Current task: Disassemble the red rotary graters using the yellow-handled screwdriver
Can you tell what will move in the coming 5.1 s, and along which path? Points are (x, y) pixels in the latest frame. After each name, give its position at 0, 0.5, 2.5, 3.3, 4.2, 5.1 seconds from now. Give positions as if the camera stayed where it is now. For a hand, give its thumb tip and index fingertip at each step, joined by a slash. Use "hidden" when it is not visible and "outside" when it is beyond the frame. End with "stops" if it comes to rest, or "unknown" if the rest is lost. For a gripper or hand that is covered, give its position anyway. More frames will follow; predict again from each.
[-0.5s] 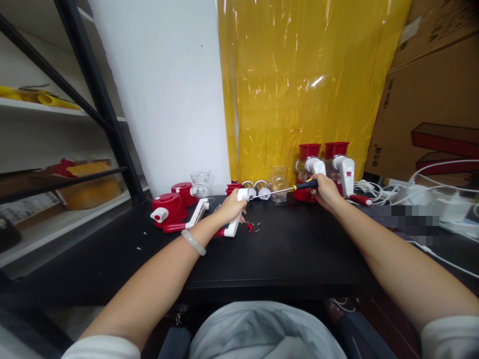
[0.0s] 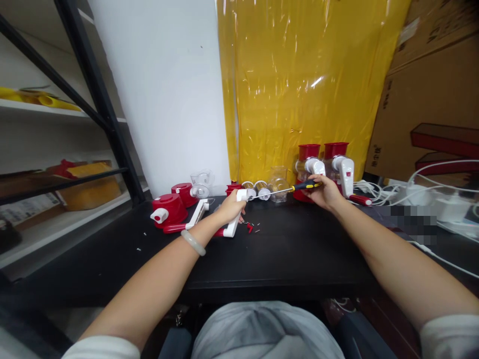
white crank handle with red grip: (235, 215) (235, 216) (233, 216) (234, 218) (232, 208) (229, 192)
left hand: (245, 205)/(244, 197) (245, 205)/(244, 197) (244, 207)/(244, 199) (246, 217)/(247, 207) (241, 199)/(240, 189) (242, 192)/(230, 180)
right hand: (312, 177)/(314, 178) (310, 178)/(313, 179) (310, 178)/(308, 182) (307, 180)/(306, 185) (315, 172)/(313, 176) (315, 168)/(313, 173)

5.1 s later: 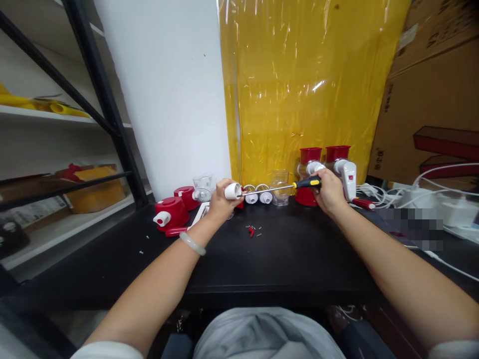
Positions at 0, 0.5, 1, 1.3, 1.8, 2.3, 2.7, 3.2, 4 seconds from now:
white crank handle with red grip: (231, 195) (231, 195) (234, 195) (234, 205) (233, 213) (232, 215) (233, 216) stops
left hand: (243, 196)/(231, 184) (240, 196)/(229, 183) (246, 195)/(235, 182) (242, 189)/(238, 185) (240, 187)/(240, 188) (240, 187)/(239, 190) (240, 187)/(239, 192) stops
right hand: (317, 171)/(315, 176) (321, 168)/(316, 174) (320, 168)/(313, 177) (314, 169)/(312, 178) (307, 176)/(309, 181) (306, 182)/(305, 181) (306, 175)/(303, 189) (302, 182)/(302, 185) (305, 177)/(306, 188)

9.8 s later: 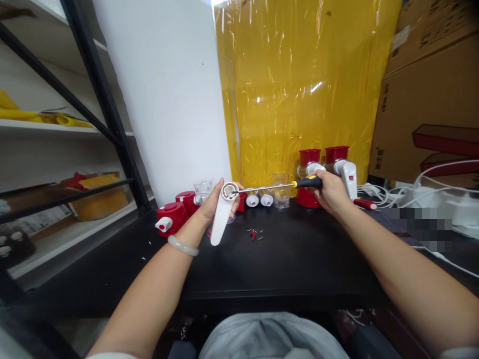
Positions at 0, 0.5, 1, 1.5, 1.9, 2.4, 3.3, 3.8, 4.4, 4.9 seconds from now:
yellow and black screwdriver: (294, 184) (290, 186) (293, 186) (293, 187) (291, 188) (286, 189) (281, 187) (283, 186) (286, 191) (285, 192)
white crank handle with red grip: (222, 213) (225, 213) (224, 204) (224, 194) (223, 192) (219, 193) (215, 190) (222, 193) (229, 207) (228, 209)
right hand: (315, 170)/(310, 179) (315, 170)/(308, 178) (328, 169)/(316, 177) (333, 170)/(318, 178) (328, 174)/(318, 178) (315, 175)/(309, 182) (305, 187)/(302, 181) (306, 185)/(304, 179) (307, 173)/(303, 192) (303, 176)/(304, 193)

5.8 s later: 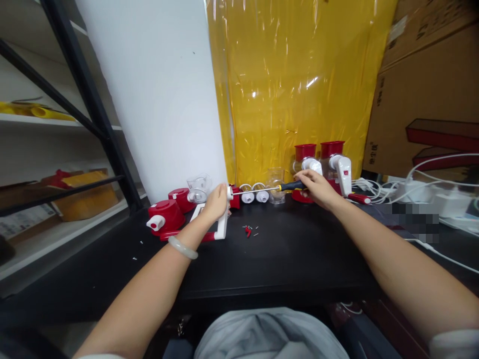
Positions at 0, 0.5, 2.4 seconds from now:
white crank handle with red grip: (224, 215) (226, 223) (225, 226)
right hand: (297, 176)/(296, 179) (299, 182)/(302, 196) (292, 183)/(299, 197)

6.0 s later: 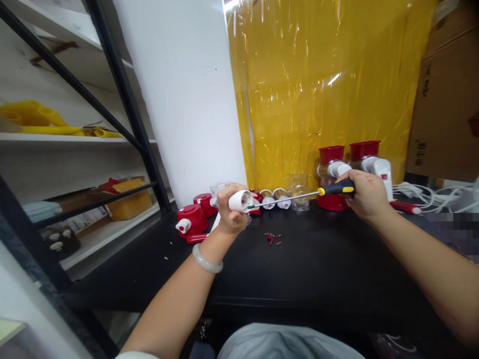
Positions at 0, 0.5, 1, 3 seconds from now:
white crank handle with red grip: (239, 202) (240, 203) (238, 198) (251, 198)
left hand: (231, 220)/(239, 191) (242, 222)/(245, 194) (239, 210)/(238, 187) (251, 192)/(252, 188)

